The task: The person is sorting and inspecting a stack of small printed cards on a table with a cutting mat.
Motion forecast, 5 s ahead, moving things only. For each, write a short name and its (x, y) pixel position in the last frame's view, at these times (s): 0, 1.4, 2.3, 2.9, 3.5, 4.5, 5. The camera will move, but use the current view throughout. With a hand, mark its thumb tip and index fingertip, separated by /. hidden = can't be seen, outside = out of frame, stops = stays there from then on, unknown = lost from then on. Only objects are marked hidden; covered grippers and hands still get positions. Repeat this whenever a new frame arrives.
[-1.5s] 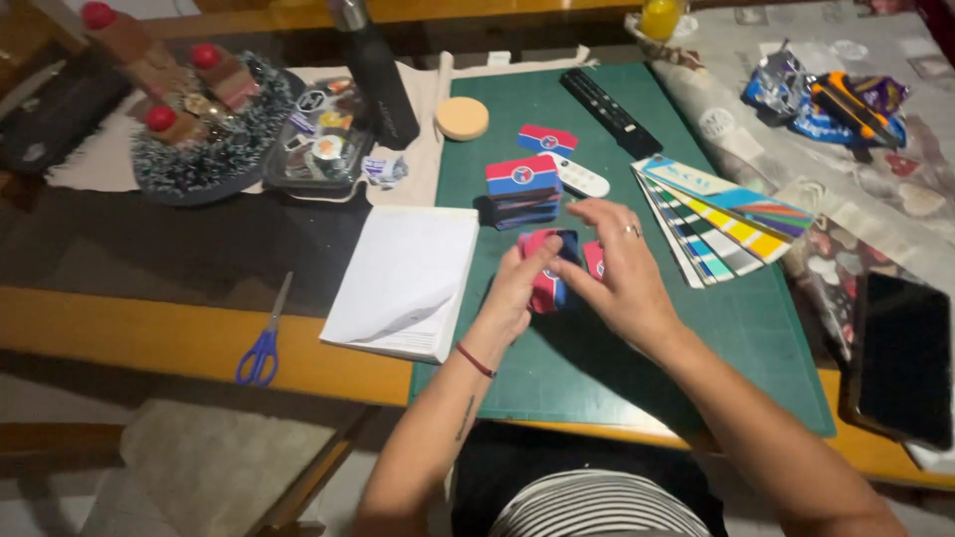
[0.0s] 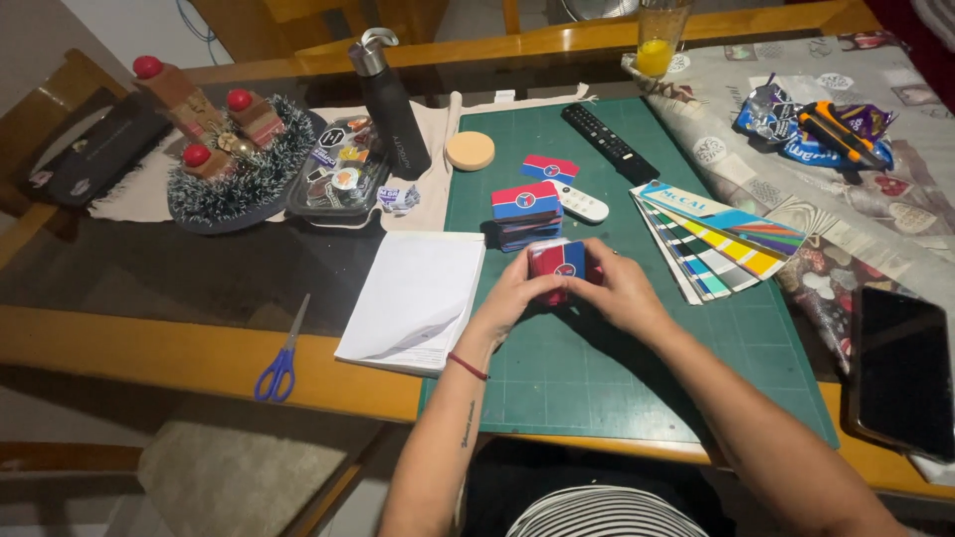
small bunch of red and blue cards: hidden hidden (609, 242) (596, 255) (593, 255) (614, 232) (601, 250)
left hand: (570, 284)/(561, 246) (573, 276)/(564, 254) (566, 266)/(562, 251) (574, 271)/(566, 252) (560, 258)/(559, 254) (566, 260)/(555, 246) (566, 262)/(563, 253)
right hand: (558, 285)/(566, 252) (560, 258)/(560, 266) (600, 234)/(594, 232) (565, 257)/(579, 276) (554, 275)/(569, 231) (584, 246)/(586, 239) (556, 276)/(565, 257)

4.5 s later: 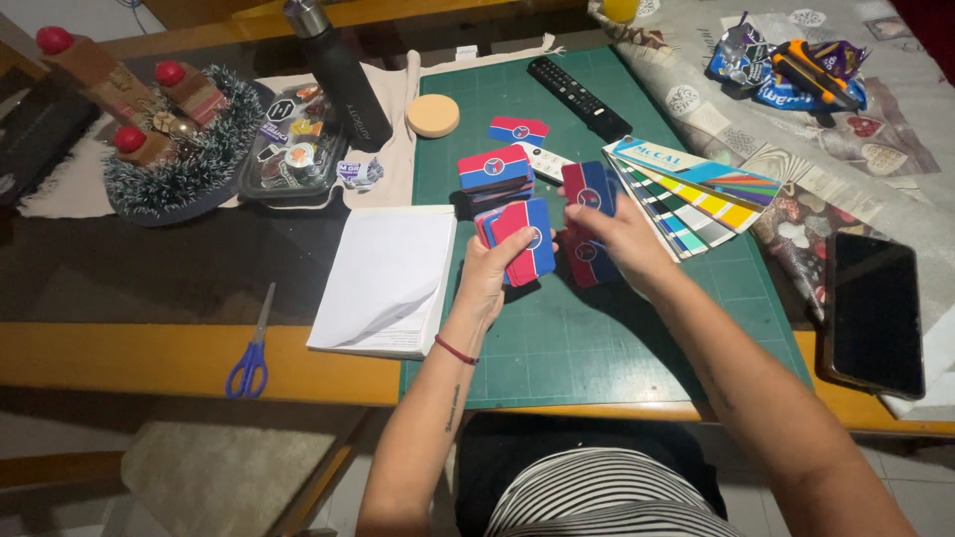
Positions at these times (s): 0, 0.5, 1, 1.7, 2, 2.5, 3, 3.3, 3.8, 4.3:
small bunch of red and blue cards: (588, 194) (575, 213) (585, 195) (581, 197) (580, 197) (569, 216) (596, 189) (571, 208) (593, 191) (568, 213)
right hand: (557, 211)/(558, 203) (530, 245)/(538, 223) (551, 209)/(549, 212) (544, 216)/(549, 219) (549, 224)/(559, 204) (528, 249)/(538, 221) (568, 207)/(566, 199) (533, 230)/(547, 217) (563, 199)/(569, 215) (524, 248)/(541, 207)

